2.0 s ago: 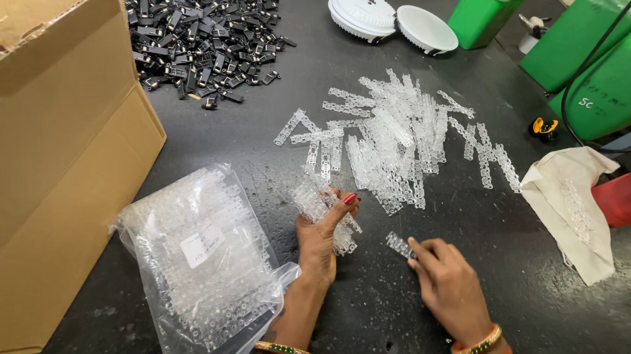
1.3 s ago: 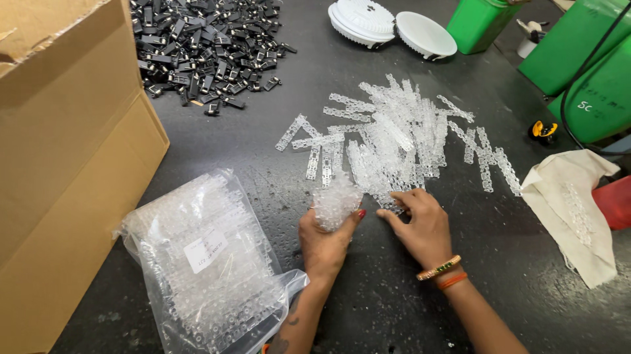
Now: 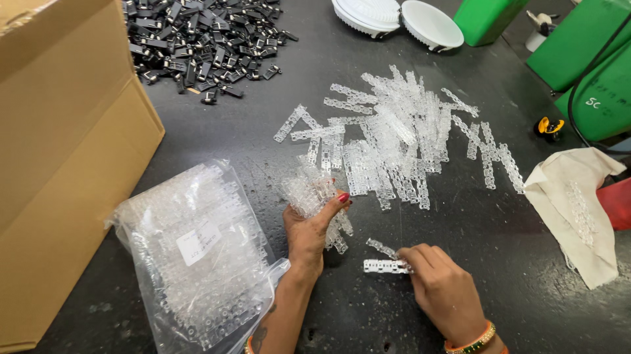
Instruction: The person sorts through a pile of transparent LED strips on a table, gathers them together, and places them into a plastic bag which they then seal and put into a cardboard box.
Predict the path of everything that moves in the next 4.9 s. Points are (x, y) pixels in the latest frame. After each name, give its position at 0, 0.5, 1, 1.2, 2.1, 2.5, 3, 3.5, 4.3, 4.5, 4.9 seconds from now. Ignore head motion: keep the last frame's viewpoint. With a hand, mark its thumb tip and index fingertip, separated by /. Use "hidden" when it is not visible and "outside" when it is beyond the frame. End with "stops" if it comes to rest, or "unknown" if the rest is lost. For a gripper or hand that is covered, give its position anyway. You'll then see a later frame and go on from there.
bundle of transparent strips: (315, 202) (327, 204) (380, 211) (356, 195) (298, 190) (301, 188) (306, 191) (291, 220) (303, 194) (377, 219) (394, 237)
left hand: (343, 198)/(336, 190) (358, 212)/(344, 197) (382, 221)/(370, 192) (366, 212)/(351, 191) (322, 192)/(310, 181) (325, 190)/(315, 180) (329, 195)/(316, 184) (316, 204)/(299, 190) (391, 219)/(378, 199) (402, 233)/(387, 211) (401, 250)/(391, 228)
right hand: (410, 266)/(405, 253) (359, 222)/(354, 192) (385, 192)/(389, 171) (399, 185)/(400, 175) (394, 205)/(402, 198) (399, 254)/(413, 227) (412, 256)/(422, 242) (408, 244)/(409, 235) (384, 227)/(381, 205) (425, 209)/(409, 180) (419, 234)/(408, 191)

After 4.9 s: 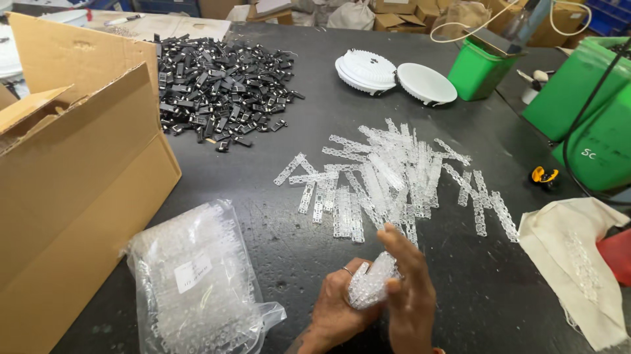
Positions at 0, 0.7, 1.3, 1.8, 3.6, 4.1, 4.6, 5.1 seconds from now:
clear plastic zip bag of strips: (197, 280) (197, 280) (197, 280) (197, 280) (211, 293) (202, 279) (209, 283) (220, 286)
bundle of transparent strips: (375, 280) (389, 283) (381, 289) (385, 278) hidden outside (208, 333) hidden
left hand: (385, 295)/(377, 273) (402, 297)/(394, 271) (410, 302)/(389, 244) (407, 300)/(397, 277) outside outside/(170, 338) outside outside
right hand: (389, 277)/(385, 237) (425, 263)/(408, 225) (393, 267)/(381, 234) (420, 294)/(449, 242) outside (235, 338)/(226, 315) (226, 318)/(212, 302) outside/(172, 296)

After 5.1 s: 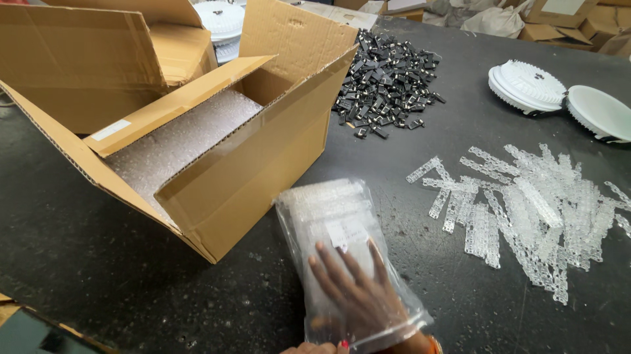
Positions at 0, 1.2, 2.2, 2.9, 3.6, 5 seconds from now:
clear plastic zip bag of strips: (345, 261) (347, 256) (380, 242) (344, 243) (371, 254) (376, 266)
left hand: outside/(342, 340) (330, 343)/(331, 331) (346, 169)/(352, 155) (319, 261)/(312, 233) (306, 275)/(316, 265) (334, 284)/(329, 259)
right hand: (324, 316)/(315, 255) (365, 325)/(355, 304) (490, 166)/(480, 166) (410, 255)/(391, 225) (440, 276)/(424, 261) (446, 277)/(432, 275)

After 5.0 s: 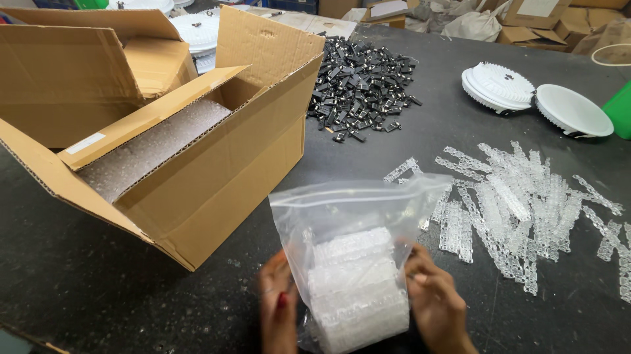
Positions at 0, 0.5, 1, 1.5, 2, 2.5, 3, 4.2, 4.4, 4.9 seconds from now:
clear plastic zip bag of strips: (353, 265) (351, 259) (293, 233) (231, 201) (248, 221) stops
bundle of transparent strips: hidden hidden hidden hidden hidden (482, 271) (417, 264) (418, 272) stops
left hand: (307, 284)/(304, 261) (330, 290)/(312, 244) (256, 236)/(272, 228) (218, 212)/(173, 216) (432, 256)/(436, 251) (437, 266)/(441, 262) (420, 250)/(427, 249) (427, 263)/(429, 258) (435, 264)/(429, 258) (440, 266)/(435, 256)
right hand: (415, 272)/(403, 271) (414, 280)/(397, 230) (392, 209)/(369, 191) (441, 241)/(431, 234) (490, 230)/(507, 228) (490, 277)/(487, 272) (481, 271)/(487, 263) (492, 284)/(498, 284) (483, 278)/(489, 278) (446, 296)/(443, 278)

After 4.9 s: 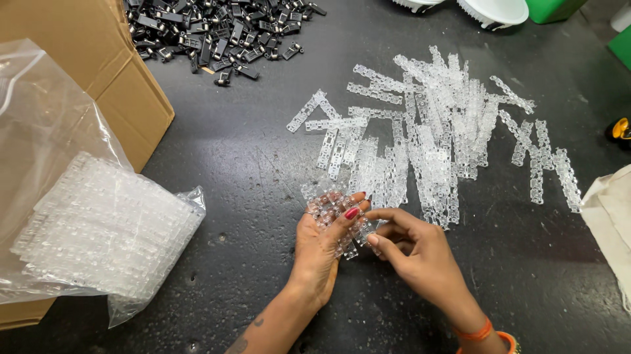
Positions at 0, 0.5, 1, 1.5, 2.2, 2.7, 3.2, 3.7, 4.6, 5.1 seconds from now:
bundle of transparent strips: (337, 216) (335, 217) (340, 216) (345, 216) (316, 224) (322, 223) (326, 226) (334, 228) (336, 227) (315, 221)
left hand: (355, 211)/(353, 197) (354, 213)/(347, 188) (332, 200)/(345, 186) (353, 211)/(347, 192) (318, 205)/(324, 192) (324, 204)/(329, 190) (331, 210)/(332, 199) (346, 214)/(342, 200) (351, 209)/(347, 196) (323, 196)/(325, 188)
right hand: (368, 241)/(365, 219) (380, 225)/(379, 222) (371, 230)/(368, 224) (359, 232)/(361, 218) (413, 230)/(418, 206) (389, 212)/(400, 200) (424, 195)/(416, 197) (412, 200)/(405, 192) (370, 224)/(361, 218) (432, 200)/(436, 199)

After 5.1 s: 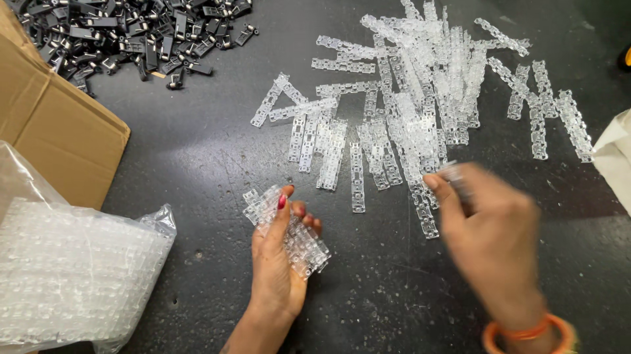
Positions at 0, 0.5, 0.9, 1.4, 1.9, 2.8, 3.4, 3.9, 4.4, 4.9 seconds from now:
bundle of transparent strips: (288, 231) (304, 239) (322, 241) (311, 245) (278, 233) (303, 240) (322, 249) (276, 223) (326, 206) (297, 226)
left hand: (290, 204)/(297, 189) (310, 213)/(308, 200) (330, 218)/(325, 207) (318, 223)/(320, 213) (286, 204)/(284, 201) (310, 211)/(311, 210) (331, 221)/(333, 209) (310, 214)/(291, 190) (341, 211)/(331, 198) (310, 203)/(309, 191)
right hand: (419, 189)/(425, 185) (423, 183)/(425, 186) (390, 193)/(371, 197) (364, 207)/(375, 188) (410, 231)/(415, 217) (432, 222)/(449, 216) (396, 227)/(397, 204) (420, 263)/(456, 263) (423, 190)/(440, 190) (415, 201)/(432, 185)

